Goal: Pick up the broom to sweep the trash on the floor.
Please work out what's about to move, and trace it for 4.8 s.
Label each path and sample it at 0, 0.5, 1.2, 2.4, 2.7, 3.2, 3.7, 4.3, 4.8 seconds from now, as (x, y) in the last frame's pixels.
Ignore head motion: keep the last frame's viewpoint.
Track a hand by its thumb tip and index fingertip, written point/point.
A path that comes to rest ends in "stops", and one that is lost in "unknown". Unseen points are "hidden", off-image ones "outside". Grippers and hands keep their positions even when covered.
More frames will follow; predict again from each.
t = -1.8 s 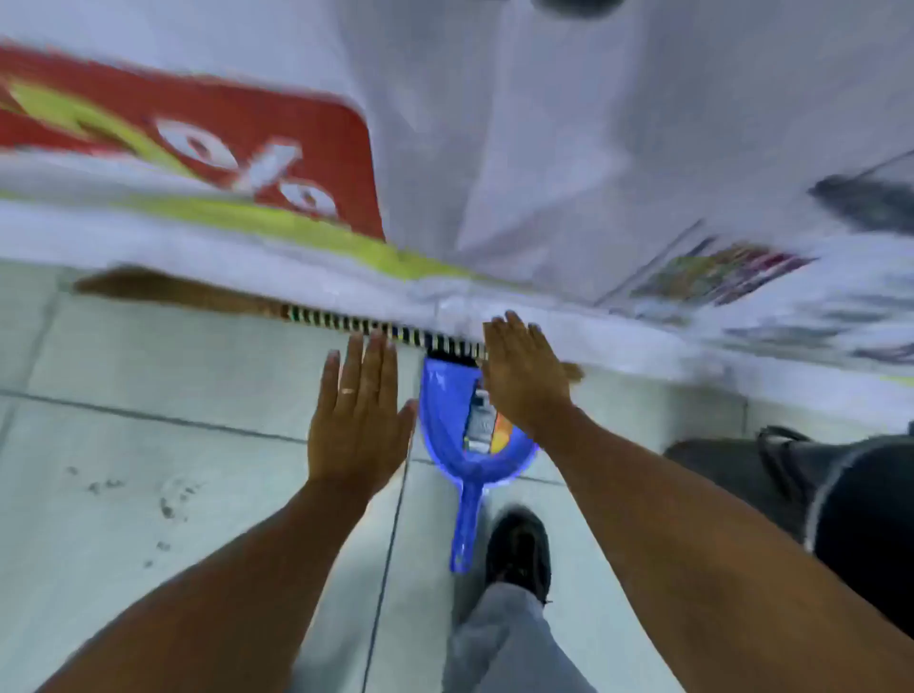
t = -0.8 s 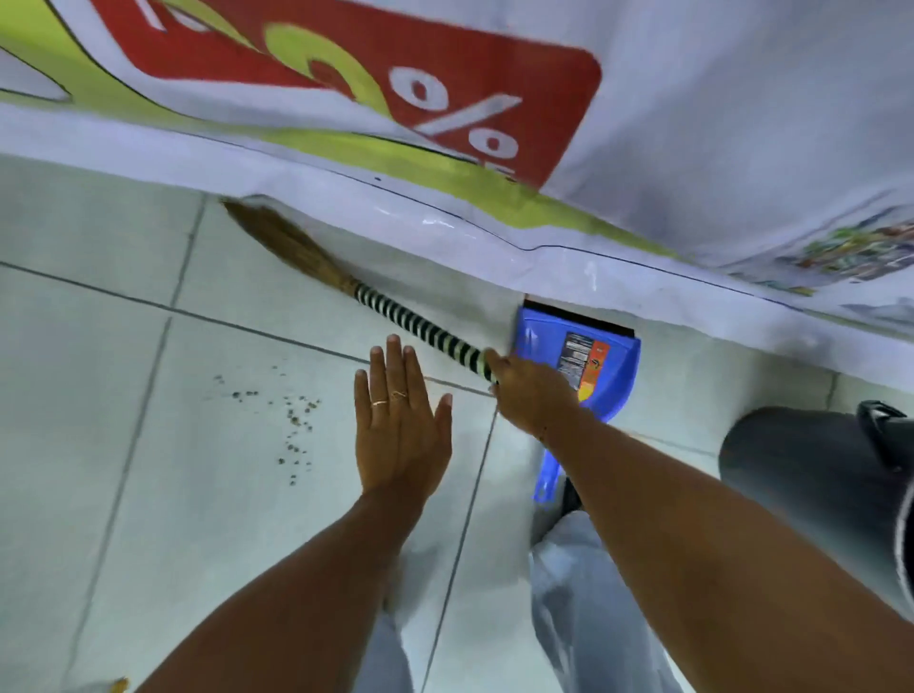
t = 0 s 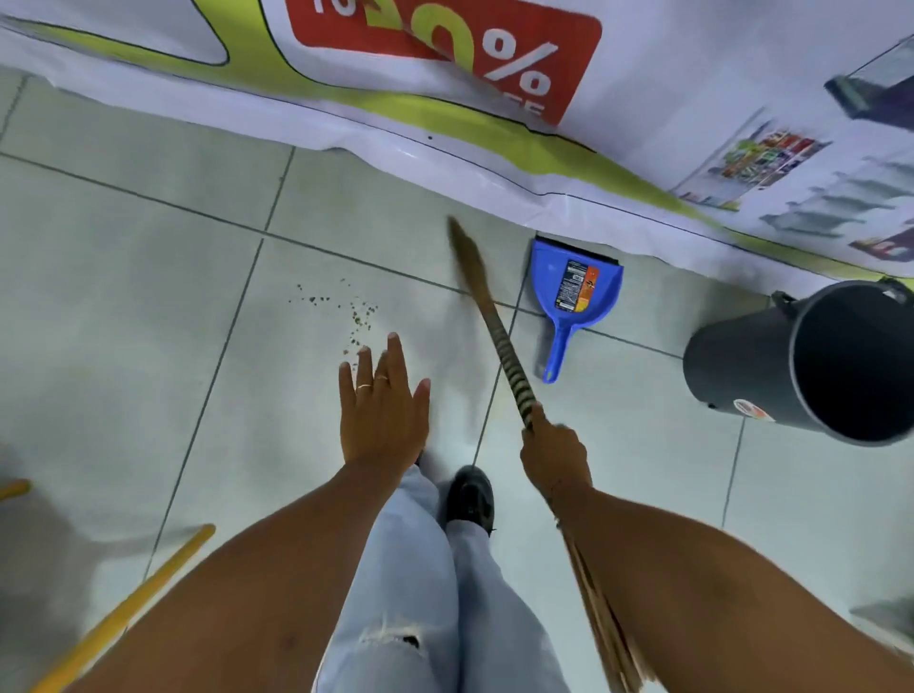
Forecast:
straw broom with striped handle: (514, 372) (385, 427) (284, 535) (350, 312) (373, 195) (361, 227) (209, 391) (172, 451) (164, 534)
left hand: (420, 380)/(385, 338) (342, 481)/(303, 446) (199, 497)/(160, 452) (293, 328)/(265, 306) (308, 286)/(279, 282) (303, 284)/(272, 268) (156, 369)/(129, 350) (30, 455)/(8, 429) (52, 455)/(26, 419)
right hand: (529, 429)/(533, 405) (416, 472)/(422, 451) (302, 581)/(311, 579) (439, 355)/(431, 335) (463, 254)/(448, 230) (444, 239)/(419, 237) (299, 428)/(277, 408) (232, 494)/(249, 466) (222, 597)/(245, 568)

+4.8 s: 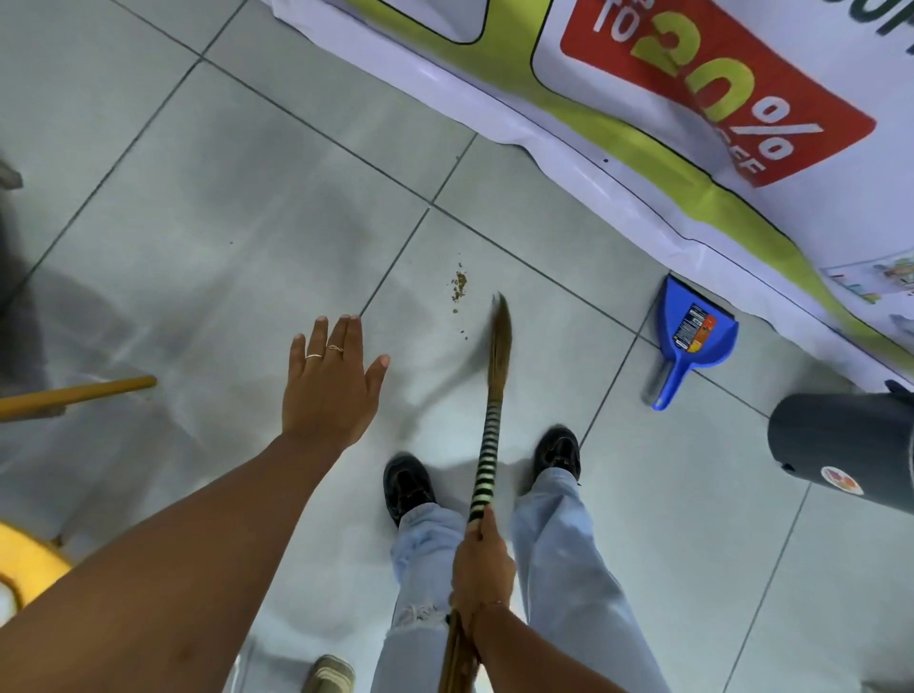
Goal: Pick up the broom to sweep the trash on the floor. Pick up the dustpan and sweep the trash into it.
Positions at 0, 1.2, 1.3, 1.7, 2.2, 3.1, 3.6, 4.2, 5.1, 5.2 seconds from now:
straw broom with striped handle: (488, 454) (667, 299) (707, 296) (754, 320) (724, 318) (534, 296) (544, 313) (554, 363) (514, 301) (504, 319)
blue plastic dustpan: (693, 332) (693, 332) (693, 332) (695, 333) (673, 325) (422, 358) (401, 350) (388, 354) (339, 360) (339, 359)
left hand: (379, 359)/(348, 320) (610, 322)/(579, 282) (665, 322)/(635, 283) (713, 386)/(681, 350) (668, 365)/(654, 353) (419, 415)/(391, 404) (377, 397)/(354, 376) (353, 404)/(337, 378) (310, 417)/(291, 395) (309, 414)/(288, 392)
right hand: (475, 525)/(476, 505) (698, 355)/(699, 354) (757, 355)/(754, 350) (779, 357)/(780, 362) (744, 358)/(743, 355) (547, 323)/(559, 316) (564, 346)/(567, 335) (576, 393)/(578, 379) (537, 333)/(538, 317) (535, 342)/(530, 323)

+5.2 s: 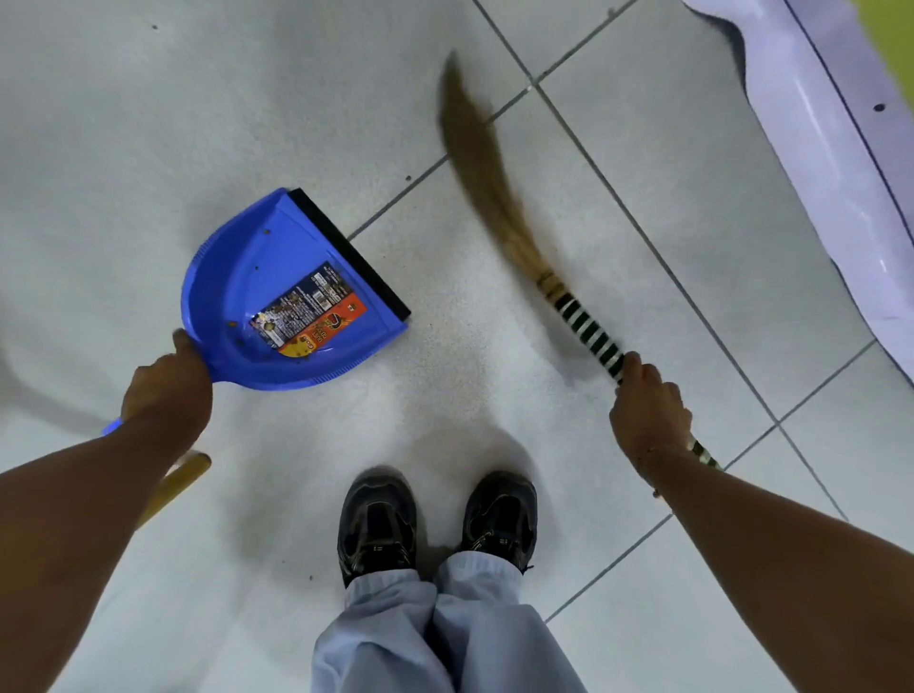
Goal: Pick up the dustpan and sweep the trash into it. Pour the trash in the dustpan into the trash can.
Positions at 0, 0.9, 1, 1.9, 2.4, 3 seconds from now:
straw broom with striped handle: (588, 332) outside outside outside outside outside
blue plastic dustpan: (288, 300) (862, 306) hidden outside outside outside
left hand: (193, 385)/(170, 333) (430, 498)/(383, 424) (585, 562)/(528, 448) outside outside outside
right hand: (631, 394)/(633, 356) outside outside outside outside outside

